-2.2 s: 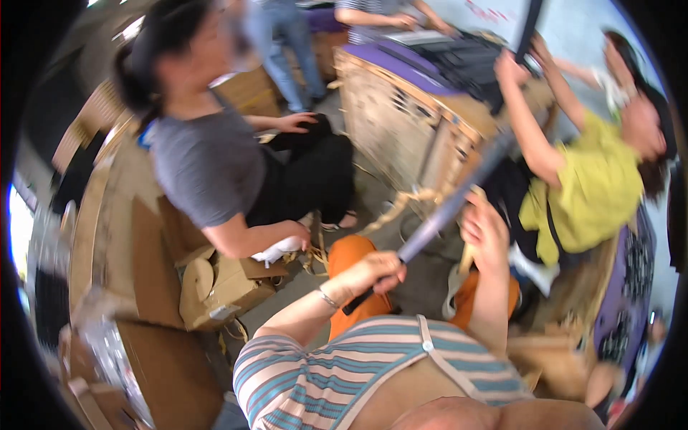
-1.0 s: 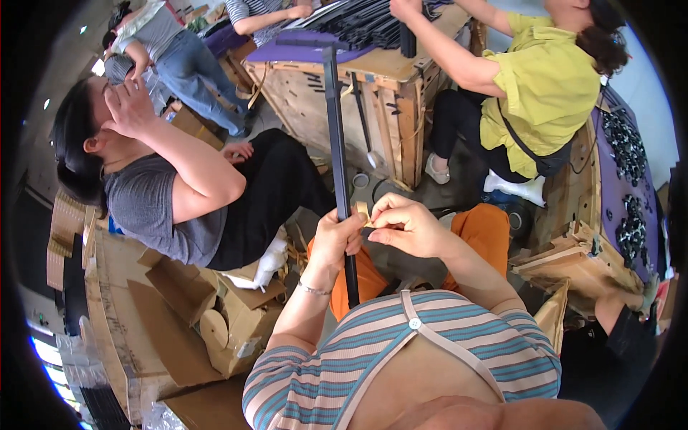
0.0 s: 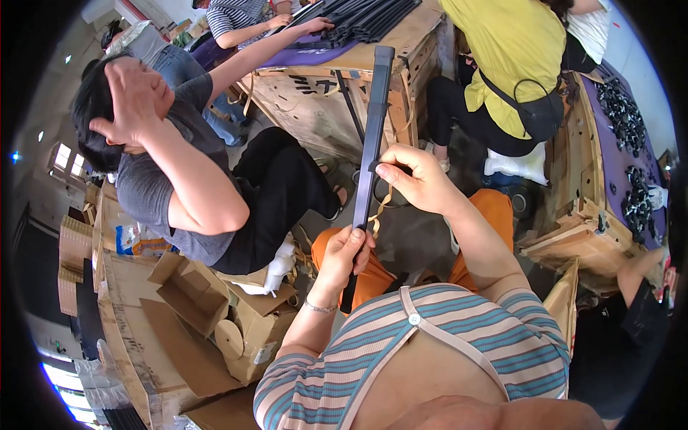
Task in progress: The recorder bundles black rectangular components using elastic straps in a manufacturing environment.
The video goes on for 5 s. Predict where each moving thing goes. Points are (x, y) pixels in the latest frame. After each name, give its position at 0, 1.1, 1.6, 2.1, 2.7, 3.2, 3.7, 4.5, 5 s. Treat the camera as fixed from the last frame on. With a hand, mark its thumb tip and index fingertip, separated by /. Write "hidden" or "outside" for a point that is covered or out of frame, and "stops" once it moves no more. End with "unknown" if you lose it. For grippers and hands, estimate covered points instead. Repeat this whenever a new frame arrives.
bundle of long black bars: hidden (373, 163) (373, 164) (374, 164) (362, 173) (338, 177) (345, 172) (340, 181) (330, 182)
black strap with tan paper backing: (387, 169) (391, 168) (391, 170) (389, 173) (377, 174) (362, 174) (365, 181) (371, 186) (365, 191)
right hand: (379, 170)/(383, 174) (381, 167)/(390, 178) (384, 172)/(392, 181) (375, 175)/(383, 179) (364, 176)/(378, 184) (364, 175)/(373, 180) (364, 181)/(377, 185) (380, 186)/(392, 187) (373, 192)/(392, 195)

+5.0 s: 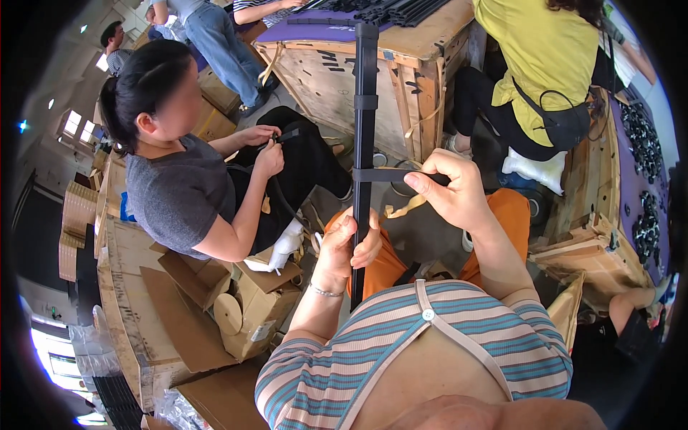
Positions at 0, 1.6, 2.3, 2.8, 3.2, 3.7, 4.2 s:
bundle of long black bars: (363, 161) (401, 155) (393, 156) (390, 149) (418, 159) (366, 168) (355, 167)
black strap with tan paper backing: (400, 175) (383, 168) (387, 161) (404, 157) (413, 162) (394, 218) (382, 228)
left hand: (344, 217)/(373, 224) (367, 206)/(389, 233) (370, 201)/(382, 228) (371, 191)/(399, 204) (403, 228)/(410, 228) (370, 200)/(389, 207) (378, 201)/(376, 209)
right hand: (409, 177)/(427, 183) (387, 169)/(370, 165) (394, 164)/(375, 146) (408, 162)/(387, 159) (430, 140)/(416, 134) (393, 228)/(400, 208) (393, 232)/(399, 232)

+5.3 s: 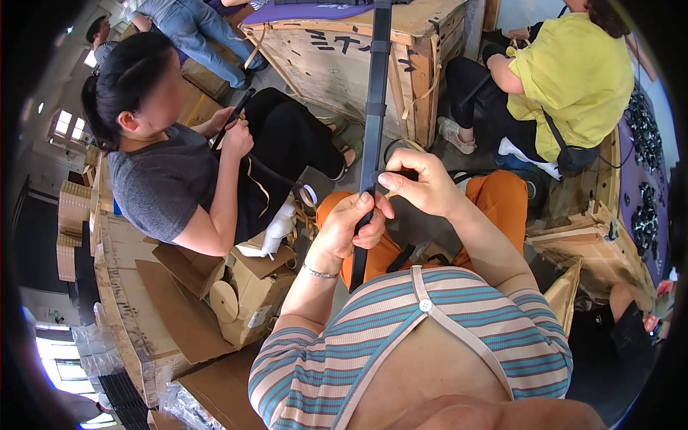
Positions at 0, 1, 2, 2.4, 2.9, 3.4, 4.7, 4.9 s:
bundle of long black bars: (373, 134) (376, 132) (366, 128) (361, 122) (347, 124) (345, 128) (350, 132) (381, 128)
black strap with tan paper backing: (396, 176) (387, 169) (384, 166) (382, 166) (388, 170) (387, 170) (367, 167) (357, 175)
left hand: (365, 191)/(387, 214) (365, 192)/(383, 215) (346, 189)/(368, 197) (352, 177)/(374, 186) (333, 182)/(349, 190) (323, 181)/(353, 201) (334, 182)/(356, 211) (351, 193)/(365, 223)
right hand: (383, 178)/(394, 181) (376, 169)/(379, 169) (388, 165)/(400, 172) (389, 167)/(400, 173) (399, 172)/(412, 178) (398, 173)/(414, 180) (359, 166)/(358, 166) (357, 171)/(342, 166)

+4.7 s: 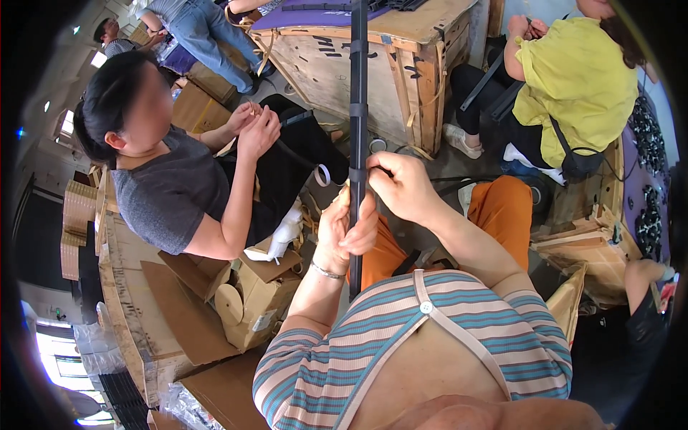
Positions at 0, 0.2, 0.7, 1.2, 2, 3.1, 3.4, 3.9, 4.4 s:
bundle of long black bars: (358, 138) (388, 134) (374, 139) (424, 111) (376, 125) (371, 116) (373, 118) (375, 117) (382, 125)
black strap with tan paper backing: (374, 172) (365, 180) (382, 163) (411, 142) (398, 195) (386, 176) (387, 173) stops
left hand: (342, 187)/(364, 216) (358, 197)/(372, 228) (355, 181)/(361, 210) (366, 219)/(387, 231) (381, 195)/(381, 194) (356, 185)/(373, 195) (354, 185)/(375, 196) (348, 183)/(375, 197) (343, 178)/(385, 204)
right hand: (367, 171)/(365, 171) (365, 177)/(350, 172) (379, 167)/(361, 161) (414, 142)/(398, 128) (395, 166)/(398, 170) (384, 172)/(387, 176) (379, 175)/(381, 177) (378, 173)/(381, 176) (378, 172)/(375, 177)

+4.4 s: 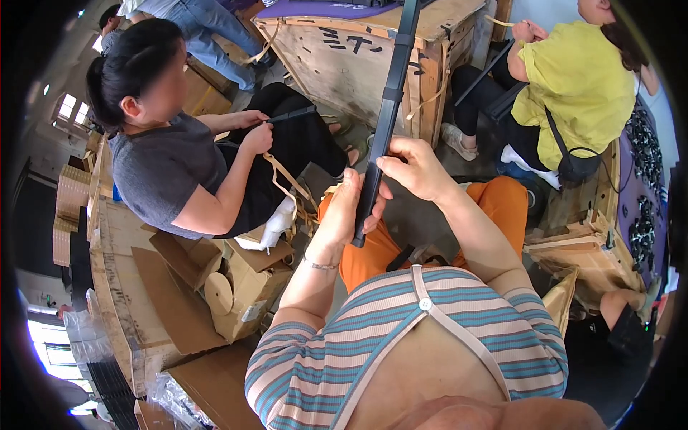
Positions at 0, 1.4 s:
bundle of long black bars: (387, 116) (396, 99)
left hand: (345, 166)/(385, 195) (378, 181)/(375, 189)
right hand: (380, 162)/(376, 167) (393, 159)/(397, 160)

